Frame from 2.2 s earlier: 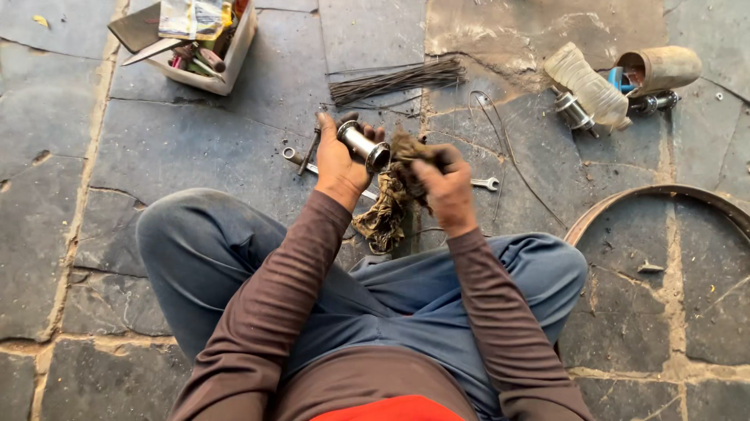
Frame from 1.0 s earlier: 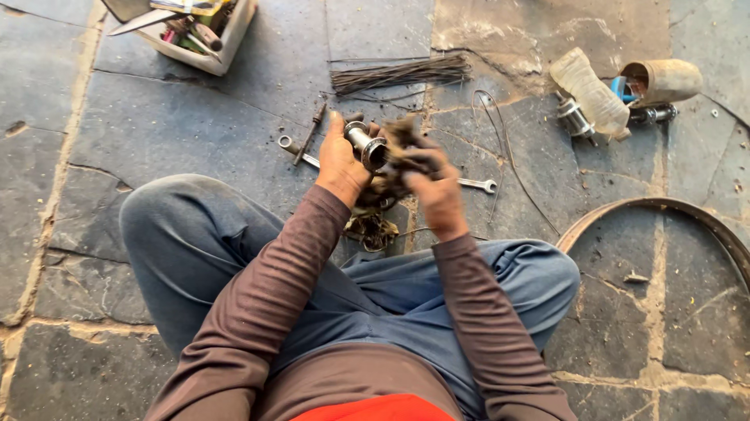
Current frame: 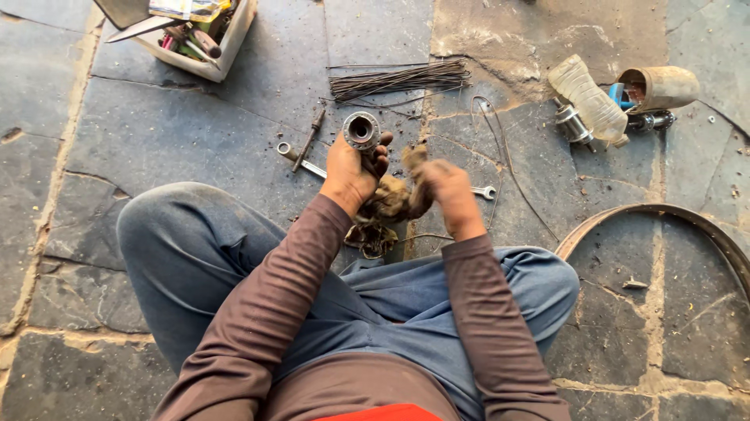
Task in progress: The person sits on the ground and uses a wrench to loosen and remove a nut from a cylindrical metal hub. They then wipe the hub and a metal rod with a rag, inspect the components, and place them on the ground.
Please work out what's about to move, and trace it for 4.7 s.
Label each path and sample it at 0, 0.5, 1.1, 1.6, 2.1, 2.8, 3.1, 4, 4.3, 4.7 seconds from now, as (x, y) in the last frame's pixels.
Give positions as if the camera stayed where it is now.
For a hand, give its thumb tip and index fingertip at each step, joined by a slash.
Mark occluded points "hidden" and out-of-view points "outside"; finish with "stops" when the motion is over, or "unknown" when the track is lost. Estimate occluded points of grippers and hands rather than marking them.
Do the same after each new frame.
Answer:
chrome bicycle hub shell: (362, 133) (396, 160) outside (475, 164) (442, 157) (417, 131) (412, 161) (433, 111) stops
greasy brown rag: (390, 201) (375, 220) (384, 209) (366, 169) stops
left hand: (354, 114)/(369, 117) (396, 132)/(410, 137) (404, 140)/(405, 148) (421, 150)/(421, 140) (449, 178)/(447, 151) (427, 122)/(435, 139) (400, 127)/(434, 141) (417, 111)/(420, 122) (421, 111)/(426, 122) (418, 112)/(420, 126)
right hand: (412, 169)/(412, 175) (391, 175)/(410, 132) outside (489, 150)/(486, 147) (455, 158)/(440, 170) (436, 146)/(433, 153) (407, 181)/(421, 132) (412, 105)/(437, 91) (415, 106)/(437, 95) (413, 112)/(434, 101)

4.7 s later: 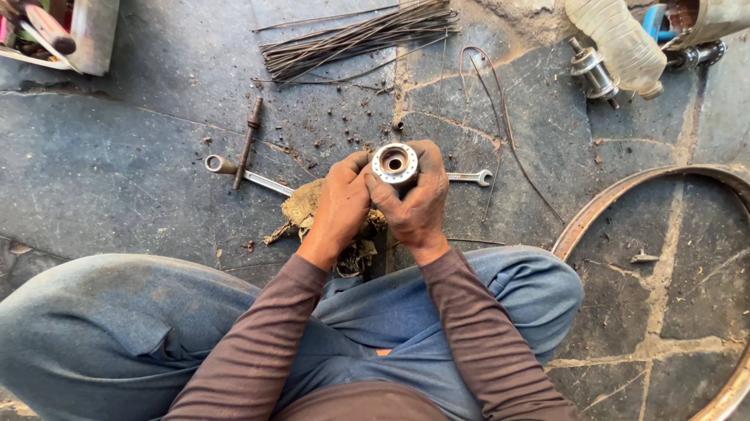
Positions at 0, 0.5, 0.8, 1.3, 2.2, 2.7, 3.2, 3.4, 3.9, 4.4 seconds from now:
chrome bicycle hub shell: (395, 165) (412, 152) (401, 161) (408, 155) (468, 235) (478, 242) (458, 212) (446, 202) (414, 174) (421, 193)
left hand: (379, 160)/(384, 171) (396, 172)/(386, 177) (385, 171)/(390, 165) (376, 151)/(384, 138) (421, 201)/(451, 224) (431, 207)/(469, 232) (424, 198)/(457, 205) (417, 190)/(445, 194) (397, 182)/(417, 179) (392, 171)/(408, 162)
right hand: (370, 175)/(398, 154) (398, 160)/(405, 137) (381, 170)/(404, 142) (379, 166)/(408, 141) (409, 248)/(451, 201) (431, 283)/(483, 225) (421, 235)/(452, 201) (408, 210)/(437, 186) (394, 190)/(412, 173) (398, 214)/(422, 173)

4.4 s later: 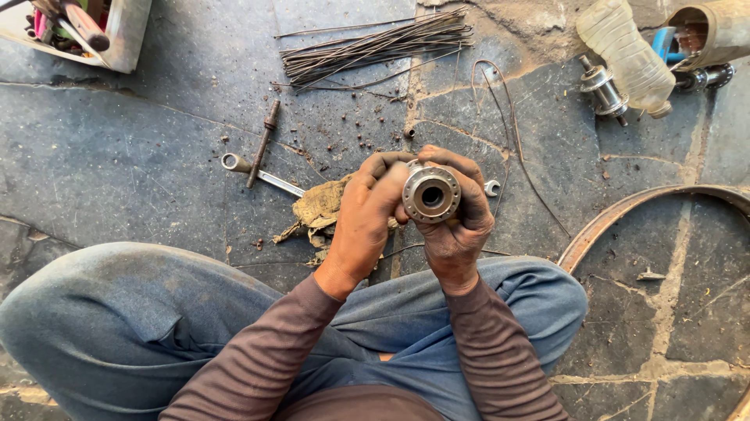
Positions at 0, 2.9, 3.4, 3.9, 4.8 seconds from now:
chrome bicycle hub shell: (430, 194) (371, 146) (373, 147) (371, 147) (336, 158)
greasy brown rag: (325, 210) (325, 210) (325, 210) (325, 210) (356, 216)
left hand: (402, 171)/(418, 164) (316, 229)/(374, 228) (314, 232)/(374, 223) (314, 228)/(367, 224) (358, 215)/(311, 192)
right hand: (406, 213)/(431, 175) outside unknown

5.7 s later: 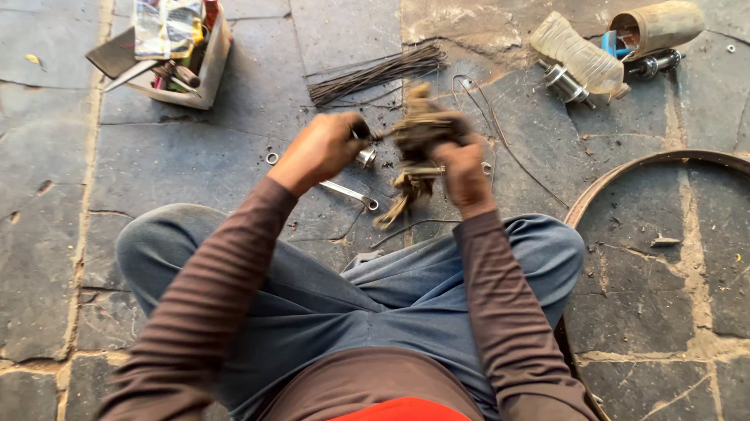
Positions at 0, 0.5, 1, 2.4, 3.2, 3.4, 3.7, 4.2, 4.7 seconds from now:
greasy brown rag: (422, 140) (406, 141) (404, 134) (439, 132) (434, 131) (401, 132) (393, 134) (413, 130) (441, 142)
dark metal axle rod: (369, 136) (384, 144) (381, 149) (378, 136) (379, 135) (374, 142) (378, 144) (381, 142) (371, 119)
left hand: (357, 144)/(355, 138) (370, 146)/(359, 143) (371, 138)/(369, 136) (369, 134)/(367, 131) (369, 130)/(369, 130) (368, 128)/(373, 131) (371, 136)/(380, 145) (376, 133)/(388, 137) (359, 113)/(373, 110)
right hand: (431, 156)/(426, 126) (415, 103)/(414, 99) (415, 100)/(422, 102) (444, 99)/(444, 96) (454, 98)/(456, 92) (407, 131)/(407, 105) (393, 123)/(393, 108) (410, 116)/(418, 99) (480, 98)/(479, 94)

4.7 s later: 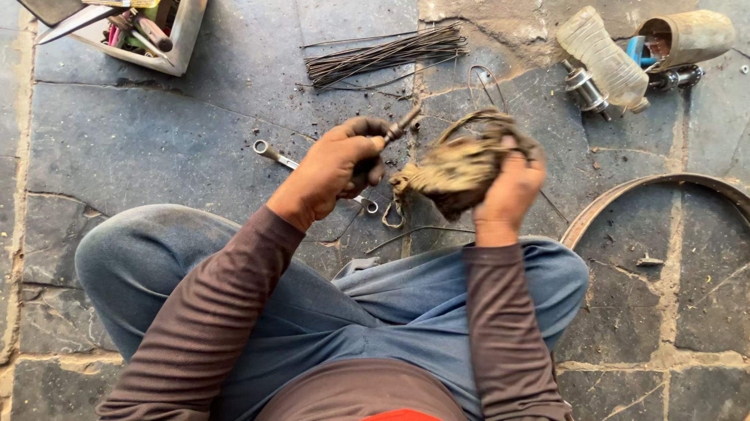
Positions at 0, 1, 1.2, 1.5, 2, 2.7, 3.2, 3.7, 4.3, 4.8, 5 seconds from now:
greasy brown rag: (457, 170) (379, 209) (379, 209) (379, 209) (379, 209) (379, 209) (379, 209) (379, 209) (376, 220) (392, 171) (396, 173)
dark metal axle rod: (386, 139) (373, 127) (387, 130) (396, 134) (390, 142) (311, 112) (316, 129) (357, 129) (326, 154) (359, 199) (364, 218)
small dark cone nut: (415, 126) (415, 126) (415, 126) (415, 126) (415, 126) (415, 126) (415, 125) (392, 137) (351, 121) (373, 139) (382, 146)
left hand: (381, 146)/(395, 140) (363, 119)/(368, 107) (370, 124)/(370, 110) (375, 131)/(373, 120) (377, 136)/(376, 127) (304, 89)/(305, 91) (312, 86)/(319, 85) (380, 130)/(379, 131) (346, 116)/(350, 106) (377, 147)/(391, 146) (393, 164)/(400, 165)
right hand: (512, 137)/(511, 132) (401, 167)/(381, 186) (422, 163)/(412, 164) (439, 153)/(435, 150) (408, 165)/(417, 156) (441, 139)/(444, 141) (412, 127)/(418, 110) (389, 136)/(400, 124) (393, 197)/(397, 186) (416, 175)/(422, 151) (417, 151)/(416, 142)

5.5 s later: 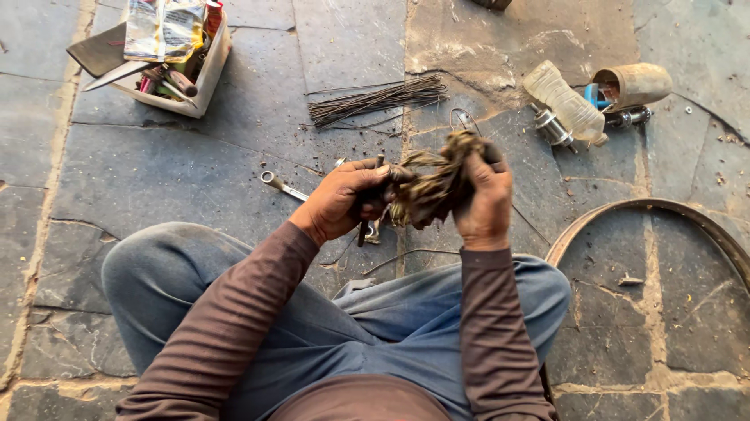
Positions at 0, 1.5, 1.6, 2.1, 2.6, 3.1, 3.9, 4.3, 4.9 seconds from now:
greasy brown rag: (436, 181) (405, 189) (427, 182) (382, 184) (394, 189) (395, 171) (428, 174) (383, 175) (436, 187)
dark metal axle rod: (370, 201) (371, 205) (368, 204) (368, 214) (372, 221) (370, 211) stops
left hand: (384, 171)/(397, 177) (386, 175)/(390, 178) (382, 172)/(387, 177) (368, 165)/(377, 173) (393, 183)/(390, 194) (374, 166)/(383, 174) (385, 176)/(392, 187) (371, 165)/(377, 177) (379, 167)/(395, 181)
right hand: (453, 154)/(450, 141) (428, 149)/(422, 149) (448, 143)/(435, 140) (372, 183)/(380, 157) (419, 153)/(421, 163) (411, 168)/(399, 150) (452, 143)/(443, 145) (388, 174)/(387, 161) (455, 140)/(447, 139)

